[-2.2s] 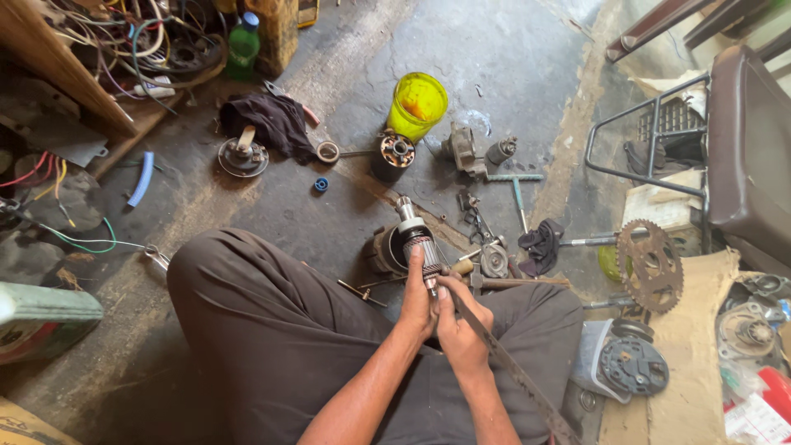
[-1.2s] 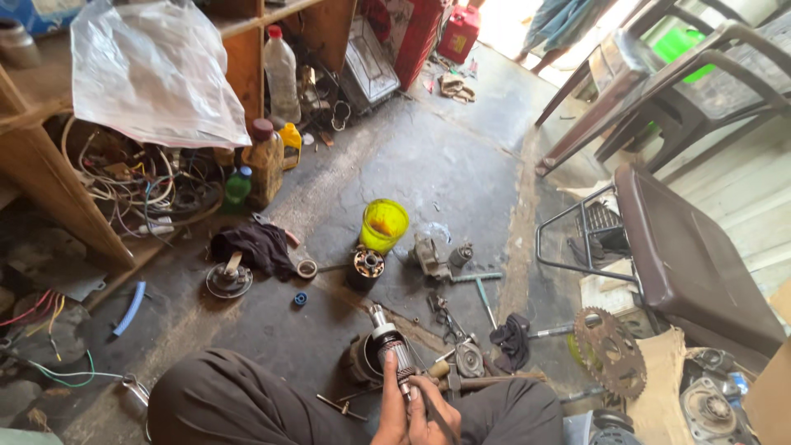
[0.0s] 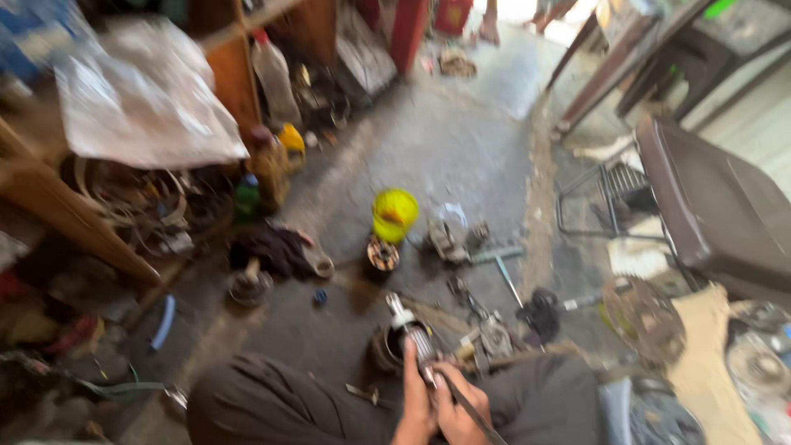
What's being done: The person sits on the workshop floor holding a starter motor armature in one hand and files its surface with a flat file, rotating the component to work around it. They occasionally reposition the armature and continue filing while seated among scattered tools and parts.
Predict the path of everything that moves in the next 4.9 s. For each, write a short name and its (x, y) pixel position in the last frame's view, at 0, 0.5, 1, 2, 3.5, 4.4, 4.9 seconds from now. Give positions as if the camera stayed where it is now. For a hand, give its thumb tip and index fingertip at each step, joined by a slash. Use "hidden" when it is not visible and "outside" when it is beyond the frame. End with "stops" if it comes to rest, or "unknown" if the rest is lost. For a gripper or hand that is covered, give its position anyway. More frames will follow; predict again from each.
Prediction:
long flat metal file blade: (478, 420) (493, 438) (523, 379) (521, 426) (536, 430) (537, 422) (515, 437)
left hand: (445, 364)/(431, 359) (408, 343)/(439, 359) stops

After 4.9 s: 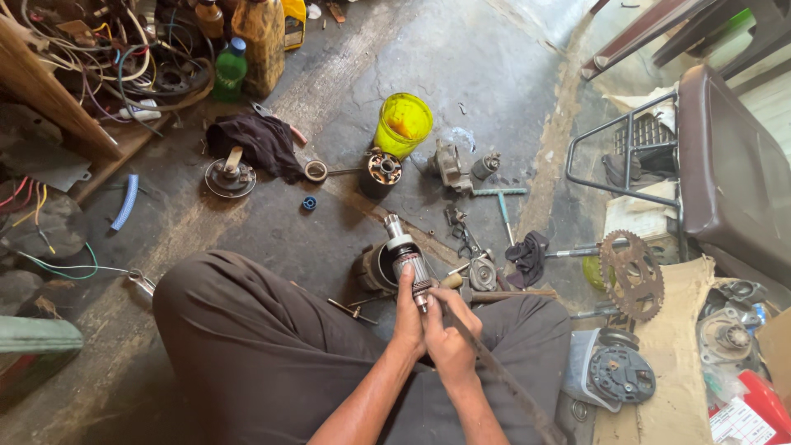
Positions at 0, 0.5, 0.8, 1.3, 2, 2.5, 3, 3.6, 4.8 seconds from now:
long flat metal file blade: (501, 373) (477, 385) (474, 389) (522, 377) (516, 373) (507, 376) (510, 376) (499, 378) (533, 356)

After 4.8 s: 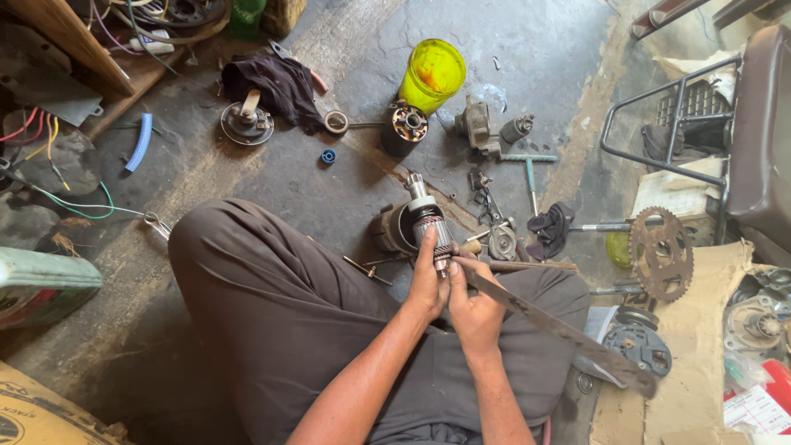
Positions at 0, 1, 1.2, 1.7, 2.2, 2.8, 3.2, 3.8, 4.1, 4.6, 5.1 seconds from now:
long flat metal file blade: (555, 328) (492, 334) (496, 330) (512, 346) (552, 349) (506, 348) (478, 356) (473, 364) (497, 344) (550, 319) (560, 312)

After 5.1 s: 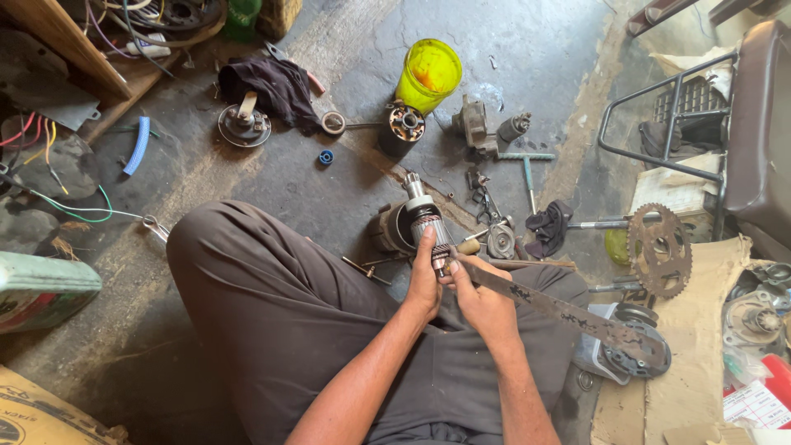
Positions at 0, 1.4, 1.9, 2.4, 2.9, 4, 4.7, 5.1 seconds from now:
long flat metal file blade: (557, 309) (553, 334) (546, 332) (505, 310) (512, 310) (544, 337) (527, 336) (530, 332)

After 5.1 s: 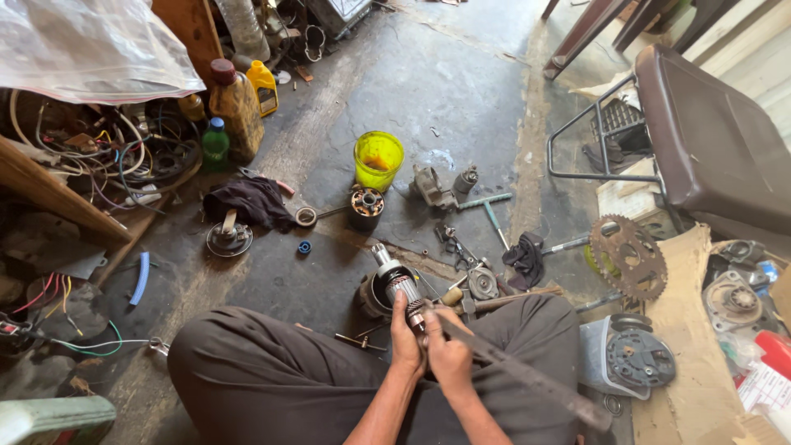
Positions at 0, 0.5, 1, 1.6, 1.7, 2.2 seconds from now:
long flat metal file blade: (517, 366) (530, 357) (537, 352) (481, 367) (522, 354) (530, 357)

